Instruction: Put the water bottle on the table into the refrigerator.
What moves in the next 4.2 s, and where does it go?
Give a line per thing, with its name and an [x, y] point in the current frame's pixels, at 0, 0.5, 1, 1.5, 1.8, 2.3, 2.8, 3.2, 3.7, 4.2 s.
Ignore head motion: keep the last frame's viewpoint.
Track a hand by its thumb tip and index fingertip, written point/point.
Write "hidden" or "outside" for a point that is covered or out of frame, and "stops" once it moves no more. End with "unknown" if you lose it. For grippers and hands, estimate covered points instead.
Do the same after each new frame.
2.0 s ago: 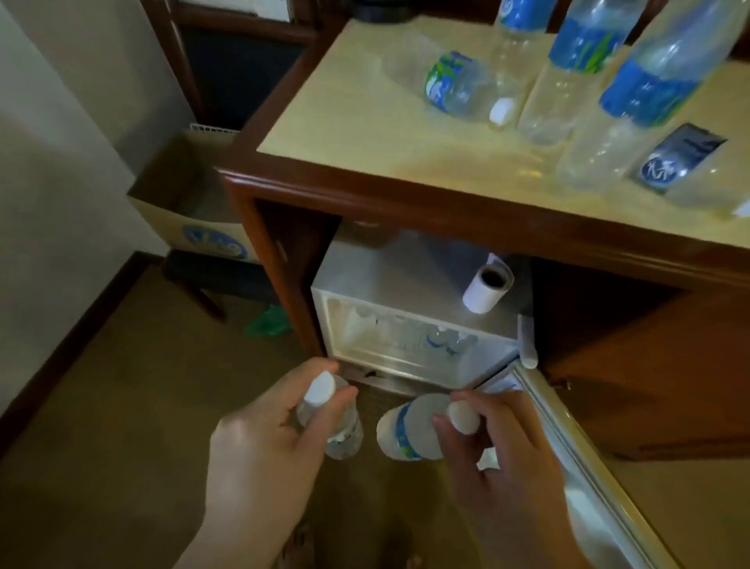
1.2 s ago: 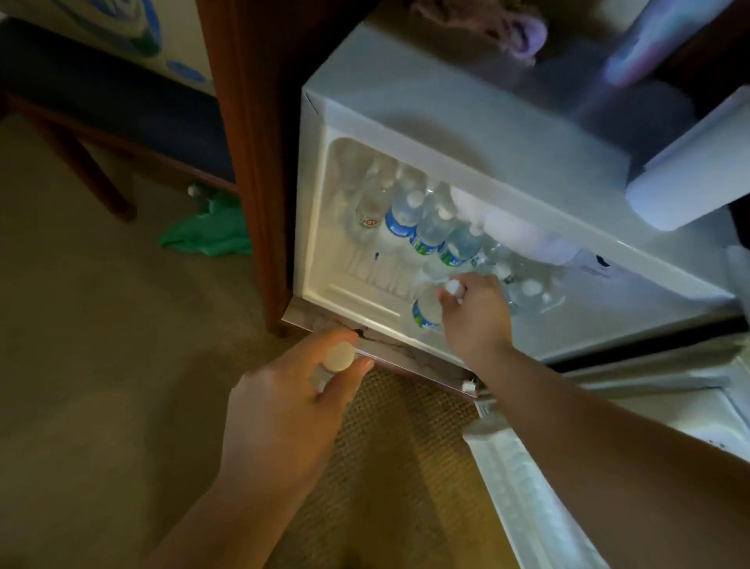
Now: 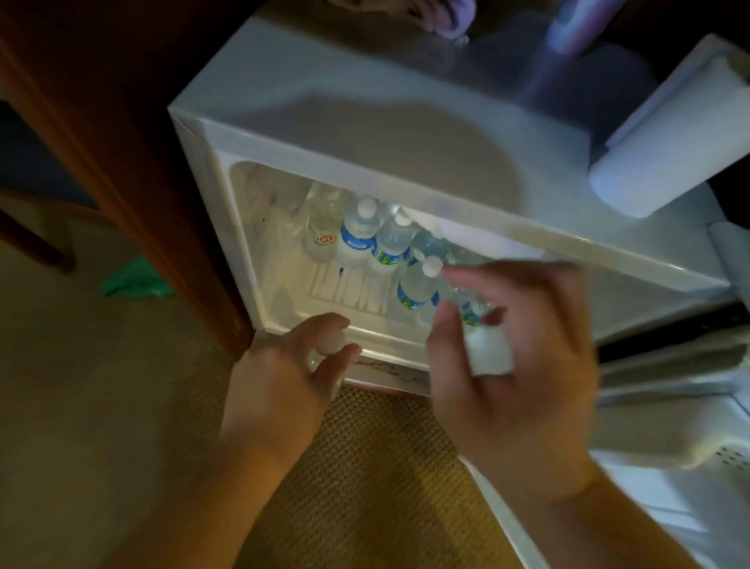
water bottle with white label: [327, 352] [378, 292] [389, 275] [390, 274] [389, 271] stops
left hand: [354, 349]/[347, 324] [396, 279]/[388, 259] [407, 263]/[405, 248] [409, 258]/[408, 231] [398, 265]/[390, 218] [463, 360]/[428, 244] unknown
right hand: [459, 301]/[456, 270] [484, 188]/[506, 141] [486, 196]/[506, 144] [484, 195]/[505, 144] [483, 193]/[504, 140] [574, 99]/[567, 34] unknown

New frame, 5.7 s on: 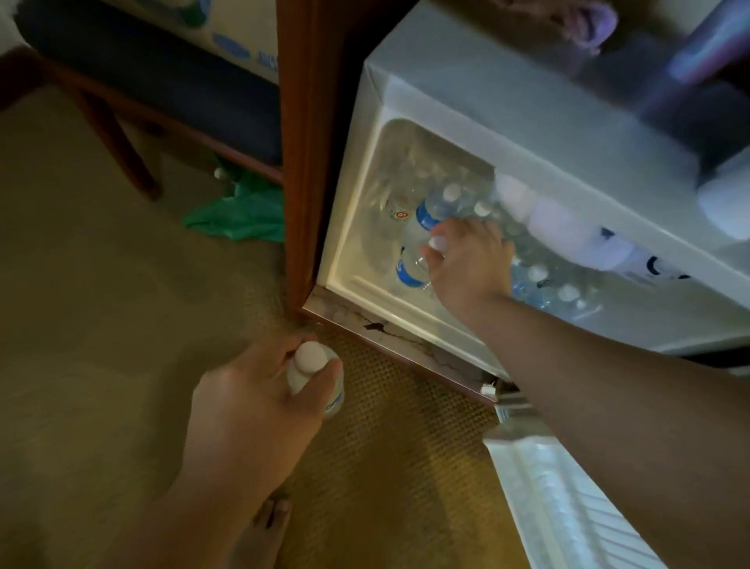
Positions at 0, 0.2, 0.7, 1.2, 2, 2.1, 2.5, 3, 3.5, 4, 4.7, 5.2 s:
water bottle with blue-green label: [318, 381] [321, 360] [341, 329] [353, 322] [386, 239] [384, 235] [393, 221] [388, 230] stops
left hand: [338, 363]/[315, 347] [336, 348]/[319, 330] [359, 314]/[345, 301] [373, 307]/[363, 283] [404, 228]/[398, 223] [400, 224]/[397, 215] [404, 205]/[402, 199] [397, 251]/[395, 199] unknown
right hand: [428, 245]/[437, 235] [430, 234]/[439, 226] [427, 220]/[440, 212] [422, 226]/[434, 208] [548, 132]/[574, 104] [546, 129]/[577, 101] [544, 134]/[578, 104] [545, 128]/[575, 104] unknown

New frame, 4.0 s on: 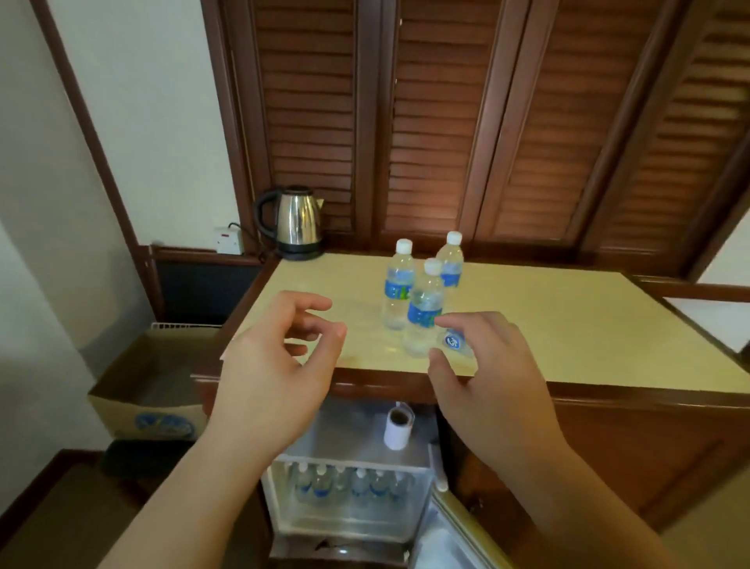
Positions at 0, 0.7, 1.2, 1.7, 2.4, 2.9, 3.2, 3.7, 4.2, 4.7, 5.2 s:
water bottle with blue-green label: [398, 287] [400, 290] [403, 362] [388, 565] outside outside outside outside outside outside outside
water bottle with blue label: [424, 310] [422, 313] [455, 388] outside outside outside outside outside outside stops
mini refrigerator door: [457, 542] [457, 542] [457, 542] [457, 542] [457, 542] [457, 542] [457, 542] [457, 542] [457, 542] outside outside
left hand: [338, 327]/[328, 305] [416, 257]/[416, 246] [413, 333]/[414, 321] [399, 550]/[401, 533] outside outside outside outside outside outside outside
right hand: [436, 355]/[437, 323] [419, 273]/[429, 250] [471, 364]/[485, 345] outside outside outside outside outside outside outside outside

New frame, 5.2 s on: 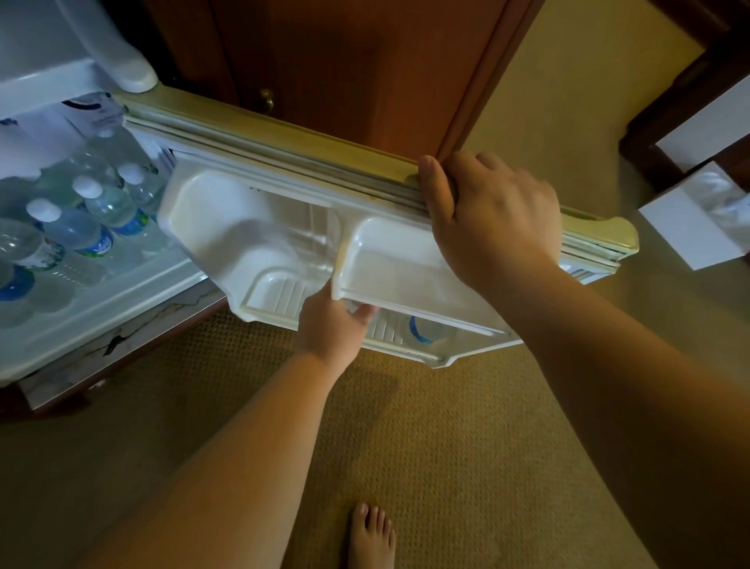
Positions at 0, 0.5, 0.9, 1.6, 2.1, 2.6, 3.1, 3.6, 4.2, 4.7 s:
water bottle with blue-green label: [353, 302] [393, 323] [400, 325] [382, 330] stops
water bottle with blue label: hidden hidden hidden hidden hidden hidden hidden hidden [154, 440] [168, 399]
water bottle with dark navy label: hidden hidden hidden hidden hidden hidden hidden hidden [271, 312] [309, 310]
left hand: [374, 296]/[359, 290] [414, 306]/[399, 290] [424, 321]/[399, 293] unknown

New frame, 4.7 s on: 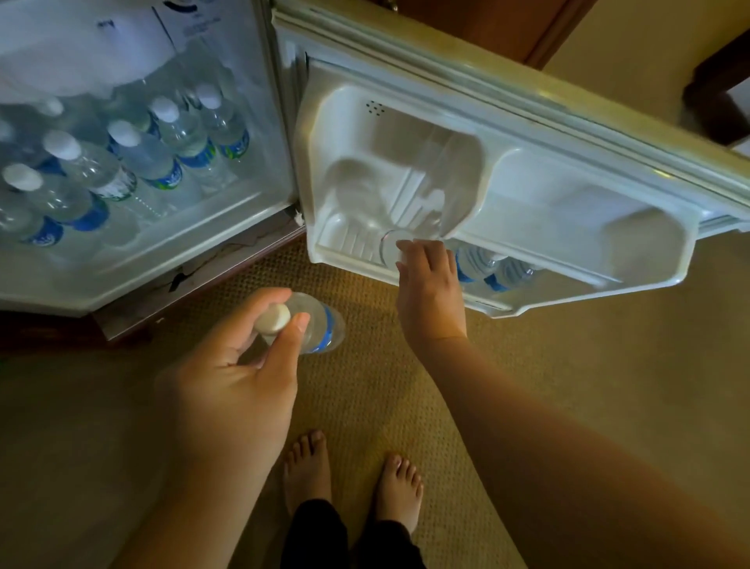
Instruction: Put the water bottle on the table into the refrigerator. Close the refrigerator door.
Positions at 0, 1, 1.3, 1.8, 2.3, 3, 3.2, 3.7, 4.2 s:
water bottle with blue label: [305, 325] [393, 309] [392, 282] [412, 232] [417, 237] [417, 250] [417, 250] [417, 250] hidden
water bottle with dark navy label: [401, 250] [442, 257] [458, 259] [458, 259] [458, 259] [458, 259] [458, 259] [458, 259] hidden
mini refrigerator door: [492, 182] [492, 182] [492, 182] [492, 182] [492, 182] [492, 182] [492, 182] [496, 224] [399, 322]
left hand: [299, 324]/[282, 295] [386, 299]/[373, 270] [383, 271]/[372, 240] [407, 211]/[402, 190] [411, 226]/[413, 209] [402, 260]/[393, 208] [389, 308]/[368, 255] [330, 380]/[296, 295] outside
right hand: [411, 273]/[406, 249] [443, 261]/[453, 247] [459, 288]/[459, 268] [502, 275]/[525, 231] [493, 280]/[522, 228] [491, 287]/[518, 228] [488, 307]/[519, 239] [602, 191]/[599, 143] [431, 349]/[459, 296]

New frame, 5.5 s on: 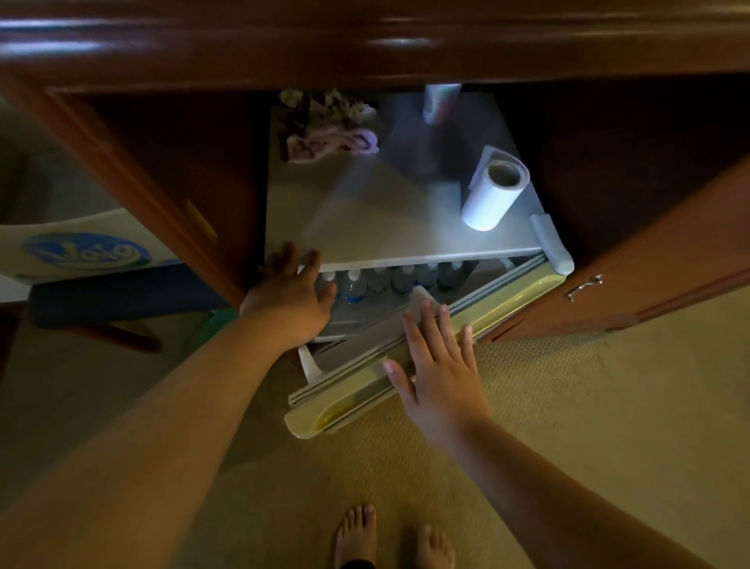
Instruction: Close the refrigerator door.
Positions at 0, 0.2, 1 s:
mini refrigerator door: [428, 346] [423, 340] [430, 292]
left hand: [332, 279]/[317, 244] [336, 281]/[316, 245] [356, 287]/[316, 243]
right hand: [390, 358]/[411, 310] [394, 356]/[406, 309] [359, 303]/[392, 254]

